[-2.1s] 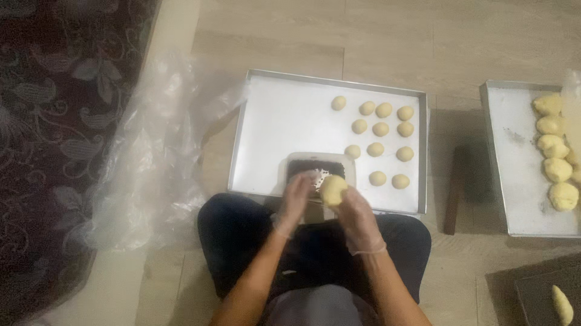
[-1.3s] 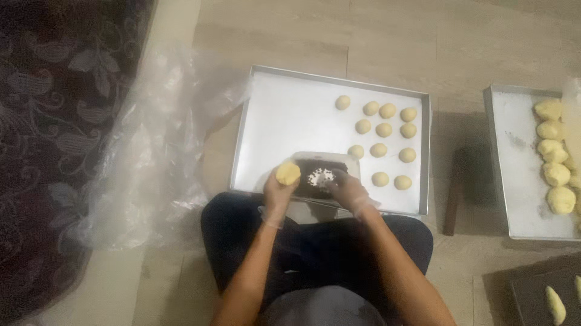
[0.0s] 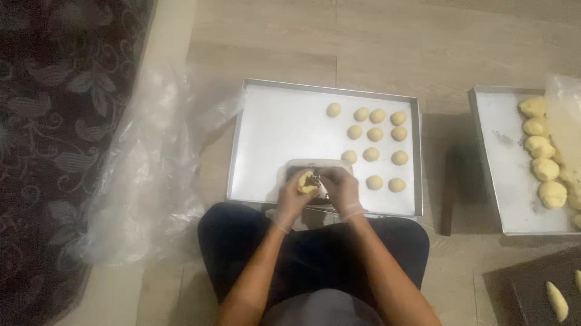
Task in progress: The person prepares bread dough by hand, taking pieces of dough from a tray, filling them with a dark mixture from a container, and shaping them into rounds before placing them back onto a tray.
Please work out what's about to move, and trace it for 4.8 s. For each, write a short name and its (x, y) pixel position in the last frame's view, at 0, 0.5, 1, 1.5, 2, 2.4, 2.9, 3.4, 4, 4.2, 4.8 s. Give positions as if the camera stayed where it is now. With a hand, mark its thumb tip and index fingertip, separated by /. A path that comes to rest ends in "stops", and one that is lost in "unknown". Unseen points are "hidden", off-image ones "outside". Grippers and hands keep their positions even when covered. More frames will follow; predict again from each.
yellow dough ball: (306, 183) (305, 184) (311, 191) (306, 190) (324, 188) (315, 187) (321, 194) (325, 205) (331, 207) (331, 198) (349, 212)
left hand: (319, 192)/(311, 169) (318, 192)/(313, 171) (323, 196)/(321, 179) (322, 190)/(324, 181) (319, 183)/(335, 177) (332, 184)/(319, 163) (318, 180)/(328, 180) (328, 192)/(332, 191) (343, 194)/(343, 184) (335, 188)/(342, 186) (340, 201)/(334, 195)
right hand: (318, 178)/(319, 174) (318, 181)/(315, 177) (321, 190)/(323, 187) (335, 191)/(337, 174) (328, 190)/(330, 188) (321, 199)/(330, 193) (321, 205)/(323, 199) (326, 205)/(327, 197) (330, 207)/(333, 193) (334, 202)/(335, 194) (339, 218)/(346, 205)

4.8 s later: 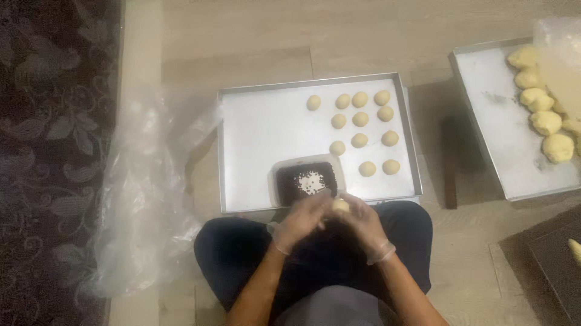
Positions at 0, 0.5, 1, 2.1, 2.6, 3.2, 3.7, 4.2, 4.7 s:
yellow dough ball: (340, 206) (354, 165) (338, 168) stops
yellow dough ball: (557, 148) (557, 148) (557, 148) (403, 168) (349, 184) (322, 192) (314, 210) (306, 195) (261, 194)
plastic container of dark filling: (308, 180) (289, 184) stops
left hand: (326, 199)/(322, 193) (257, 179)/(256, 180) (255, 174)/(237, 163) (345, 187)/(349, 177) (348, 176)/(340, 163) (301, 168)/(317, 177) (287, 178)/(307, 188) (318, 210)/(308, 190) (271, 197)/(257, 181)
right hand: (333, 214)/(338, 199) (352, 166)/(363, 159) (398, 178)/(393, 174) (418, 166)/(408, 157) (355, 175)/(358, 163) (330, 195)/(334, 179) (314, 210)/(314, 203) (313, 203)/(309, 196) (295, 196)/(294, 184)

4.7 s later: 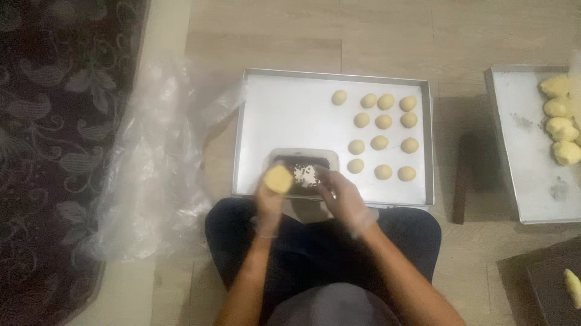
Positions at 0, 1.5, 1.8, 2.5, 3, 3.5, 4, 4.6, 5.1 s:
yellow dough ball: (278, 179) (292, 175) (289, 175) (296, 178) (297, 177) (303, 184) (332, 181) (345, 194) (348, 212)
left hand: (288, 183)/(275, 165) (304, 179)/(294, 160) (305, 179)/(295, 161) (307, 184)/(302, 164) (309, 182)/(303, 166) (318, 189)/(312, 172) (335, 179)/(336, 162) (341, 176)/(352, 175) (353, 208)/(357, 202)
right hand: (316, 186)/(317, 173) (299, 171)/(300, 166) (304, 173)/(306, 168) (302, 174)/(307, 170) (302, 179)/(300, 171) (311, 182)/(312, 177) (335, 176)/(339, 173) (340, 205)/(347, 188) (351, 211)/(352, 204)

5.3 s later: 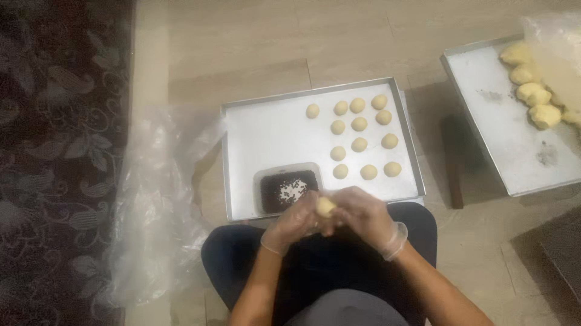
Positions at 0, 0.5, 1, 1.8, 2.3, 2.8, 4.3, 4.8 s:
yellow dough ball: (325, 207) (326, 211) (325, 210) (321, 138) (318, 132) stops
yellow dough ball: (545, 116) (545, 116) (545, 116) (545, 116) (545, 116) (512, 125) (321, 211) (292, 200)
left hand: (337, 220)/(340, 205) (328, 202)/(336, 196) (325, 204)/(330, 194) (333, 142)/(319, 128) (313, 148)/(310, 138) (327, 172)/(327, 167) (304, 182)/(318, 193) (311, 210)/(294, 191)
right hand: (330, 213)/(330, 204) (326, 214)/(325, 206) (325, 219)/(322, 197) (395, 196)/(393, 189) (544, 139)/(541, 141) (524, 131)/(510, 124) (317, 214)/(320, 207) (289, 226)/(294, 193)

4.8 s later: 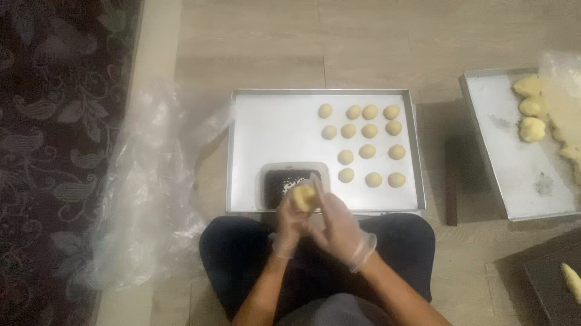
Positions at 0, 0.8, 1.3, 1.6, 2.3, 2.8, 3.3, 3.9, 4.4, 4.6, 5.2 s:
yellow dough ball: (304, 197) (266, 185) (283, 186) (285, 185) (283, 184) (285, 188) (288, 188) (288, 192) (289, 191) (294, 199) (305, 195)
left hand: (317, 209)/(302, 188) (281, 183)/(264, 174) (296, 190)/(282, 171) (299, 191)/(287, 171) (298, 189)/(284, 169) (301, 194)/(289, 174) (303, 193)/(292, 174) (302, 201)/(297, 178) (306, 195)/(298, 178) (303, 201)/(302, 187) (321, 211)/(312, 178)
right hand: (303, 223)/(312, 190) (264, 195)/(272, 186) (291, 181)/(293, 176) (286, 183)/(283, 180) (310, 184)/(310, 180) (288, 177)/(283, 175) (302, 177)/(303, 173) (286, 192)/(289, 187) (305, 189)/(304, 184) (298, 200)/(301, 194) (306, 193)/(310, 188)

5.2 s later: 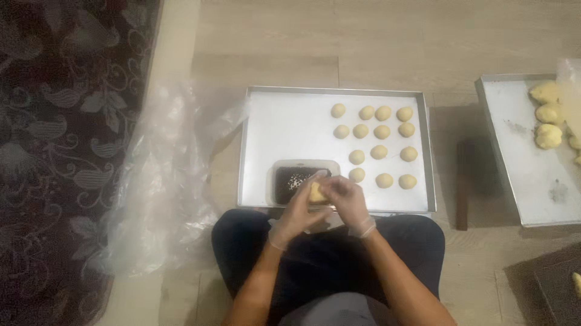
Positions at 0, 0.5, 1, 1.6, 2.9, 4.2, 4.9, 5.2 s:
yellow dough ball: (317, 192) (307, 193) (312, 194) (320, 201) (330, 204) (342, 151) (329, 154) hidden
left hand: (332, 208)/(325, 175) (321, 195)/(306, 163) (321, 188)/(323, 181) (320, 189)/(325, 182) (330, 194)/(337, 185) (348, 157)/(341, 140) (330, 150)/(327, 147) (347, 157)/(343, 140)
right hand: (317, 190)/(321, 185) (315, 206)/(319, 168) (318, 205)/(318, 198) (324, 199)/(323, 193) (334, 202)/(332, 194) (391, 199)/(399, 182) (420, 200)/(418, 190) (415, 205)/(413, 195)

